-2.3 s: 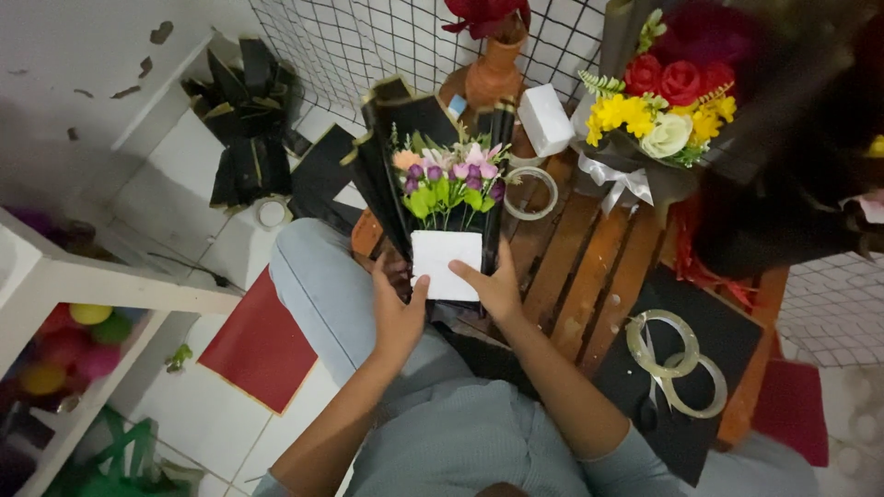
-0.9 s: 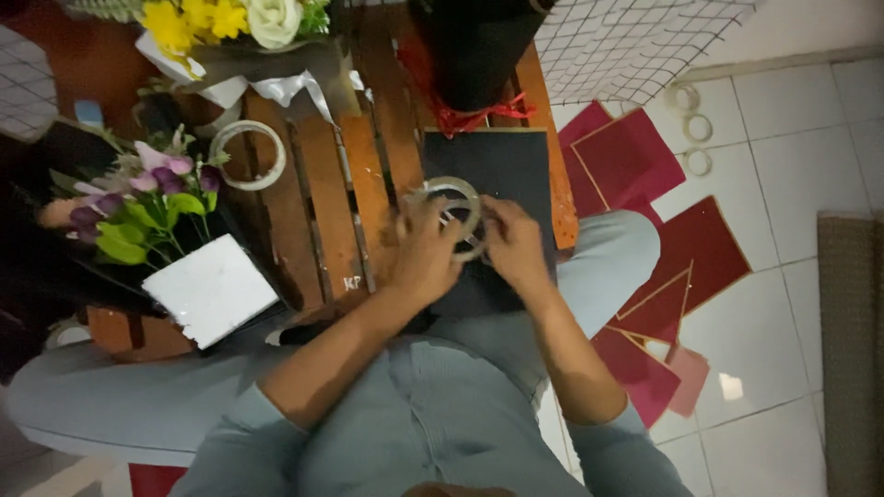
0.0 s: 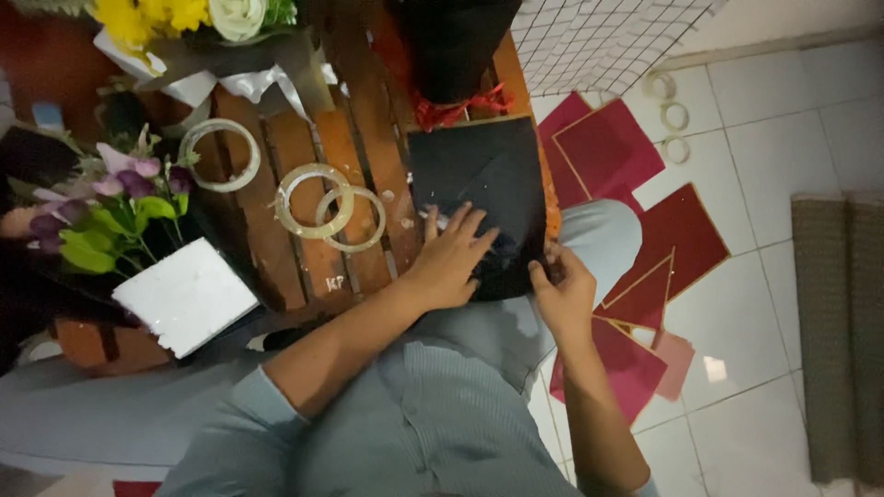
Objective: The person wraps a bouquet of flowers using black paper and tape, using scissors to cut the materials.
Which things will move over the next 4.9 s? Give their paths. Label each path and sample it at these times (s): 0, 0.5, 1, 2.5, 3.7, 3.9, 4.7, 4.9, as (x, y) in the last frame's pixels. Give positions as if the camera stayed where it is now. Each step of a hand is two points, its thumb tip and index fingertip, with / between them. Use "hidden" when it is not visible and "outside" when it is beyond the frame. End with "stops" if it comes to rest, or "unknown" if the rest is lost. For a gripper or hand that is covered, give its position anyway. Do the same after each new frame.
yellowish clear tape roll: (314, 202) (314, 202) (314, 202) (314, 202) (311, 203) (313, 211) (469, 243) (470, 240)
black-handled scissors: (483, 251) (405, 190) (340, 169) stops
black paper sheet with gold edge: (479, 207) (483, 209) (479, 209) (451, 209) (449, 213) (448, 217) stops
left hand: (475, 282)/(495, 232) (421, 190)/(422, 199) (392, 207)/(379, 169) (462, 251)/(462, 224) (451, 290)/(442, 292) (462, 295)/(444, 294) (451, 293)/(455, 272) (450, 296)/(451, 271)
right hand: (533, 264)/(543, 254) (558, 244)/(568, 233) (538, 256)/(580, 224) (470, 237)/(468, 200) (362, 235)/(343, 217) (331, 221)/(334, 230) (495, 270)/(487, 271) (494, 267)/(481, 269)

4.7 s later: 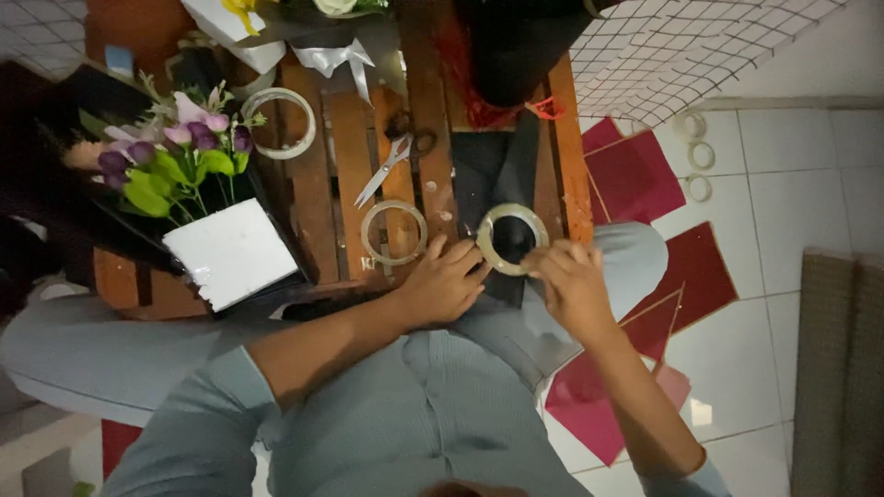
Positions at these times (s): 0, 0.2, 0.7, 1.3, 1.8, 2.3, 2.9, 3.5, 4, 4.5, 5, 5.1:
thin clear tape roll: (394, 232) (394, 232) (379, 239) (337, 305) (329, 263) (350, 266) (333, 293) (347, 285) (351, 289) stops
left hand: (484, 286)/(489, 266) (481, 289)/(485, 266) (396, 264)/(396, 256) (333, 298)/(352, 297) (296, 251)/(319, 262) (353, 259)/(354, 279) (318, 265)/(324, 298) (330, 264)/(320, 297) (328, 266)/(323, 298) (329, 273)/(317, 302) (330, 269)/(327, 299) (329, 269)/(326, 297)
right hand: (534, 269)/(526, 268) (531, 267)/(518, 267) (464, 266)/(450, 254) (383, 292)/(399, 295) (414, 245)/(397, 260) (383, 273)/(386, 273) (391, 287)/(382, 295) (392, 288)/(384, 286) (386, 289)/(373, 294) (386, 299)/(367, 299) stops

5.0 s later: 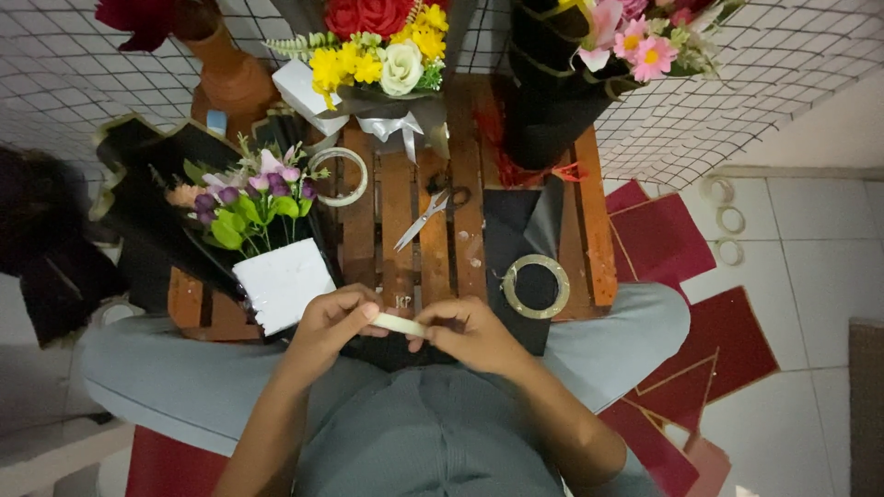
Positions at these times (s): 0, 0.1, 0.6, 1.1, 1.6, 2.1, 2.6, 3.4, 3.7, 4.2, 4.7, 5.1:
thin clear tape roll: (398, 324) (400, 324) (402, 329) (394, 329) (391, 322) (417, 275) (396, 283) (390, 322) (390, 342) (393, 334) (387, 306) (391, 305)
left hand: (377, 304)/(371, 331) (376, 303)/(370, 329) (387, 307)/(368, 340) (375, 304)/(370, 333) (367, 294)/(377, 313) (432, 325)/(416, 271) (421, 316)/(392, 260) (401, 306)/(397, 288) (399, 305)/(401, 318) (395, 296)/(393, 301) (385, 269)/(382, 274) (393, 268)/(387, 279)
right hand: (419, 332)/(406, 332) (419, 335)/(405, 333) (429, 329)/(410, 335) (418, 338)/(405, 340) (428, 325)/(409, 324) (425, 286)/(439, 237) (412, 293)/(405, 280) (401, 304)/(411, 294) (397, 294)/(411, 299) (398, 272)/(401, 273) (454, 194)/(439, 185) (472, 220)/(454, 202)

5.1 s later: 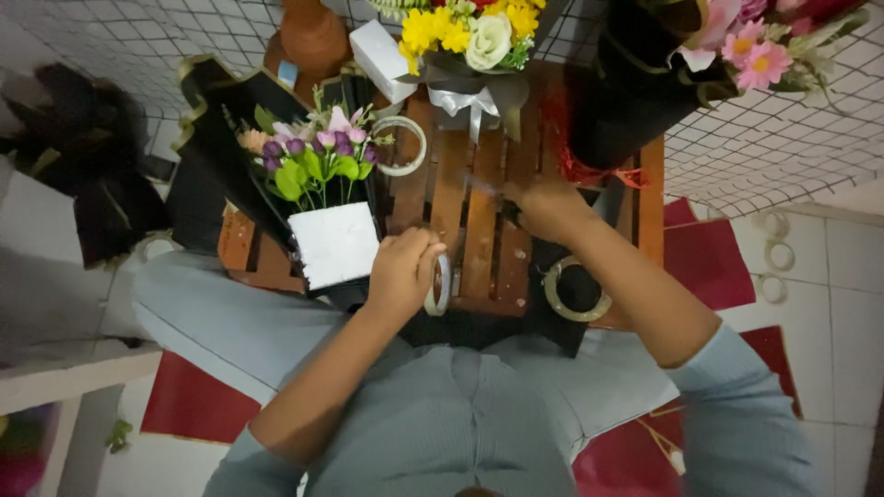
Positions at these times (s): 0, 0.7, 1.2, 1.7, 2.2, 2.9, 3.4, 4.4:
thin clear tape roll: (438, 283) (444, 282) (449, 281) (448, 279) (453, 283) (427, 245) (435, 250) (448, 259)
black-handled scissors: (500, 196) (538, 268) (531, 287) (511, 289) (507, 290) (502, 239) (497, 235) (492, 230)
small strip of clear tape: hidden hidden hidden hidden hidden (427, 199) (495, 238) (573, 244)
left hand: (446, 246)/(437, 257) (477, 241)/(462, 246) (471, 232)/(470, 241) (455, 239)/(456, 247) (452, 240)/(459, 250) (417, 209)/(433, 212) (476, 271)/(489, 263) (533, 280)/(563, 260)
right hand: (526, 213)/(511, 191) (551, 302)/(545, 274) (554, 318)/(539, 279) (538, 318)/(522, 286) (527, 321)/(516, 287) (503, 262)/(512, 253) (503, 264)/(500, 237) (578, 237)/(583, 232)

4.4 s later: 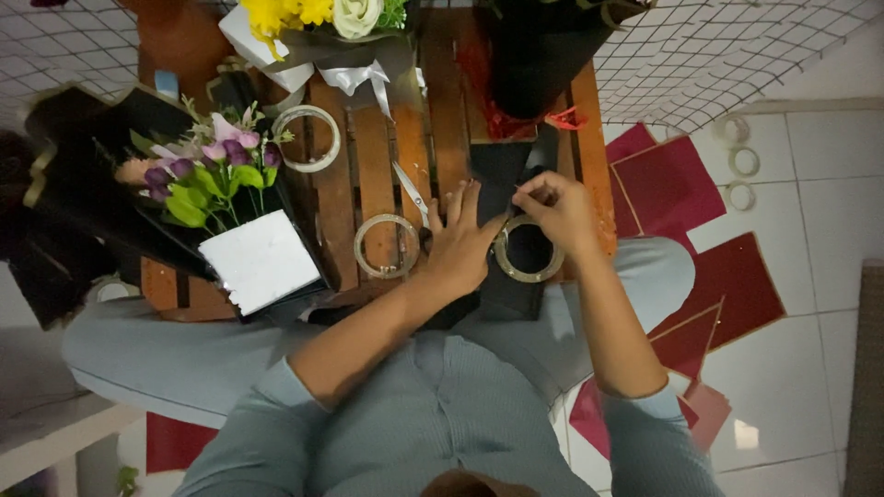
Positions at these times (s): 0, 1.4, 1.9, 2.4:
left hand: (477, 249)/(502, 221) (500, 225)/(506, 206) (508, 231)/(507, 213) (479, 237)/(506, 220)
right hand: (514, 194)/(518, 187) (515, 192)/(556, 137) (532, 198)/(528, 196) (538, 220)/(548, 195)

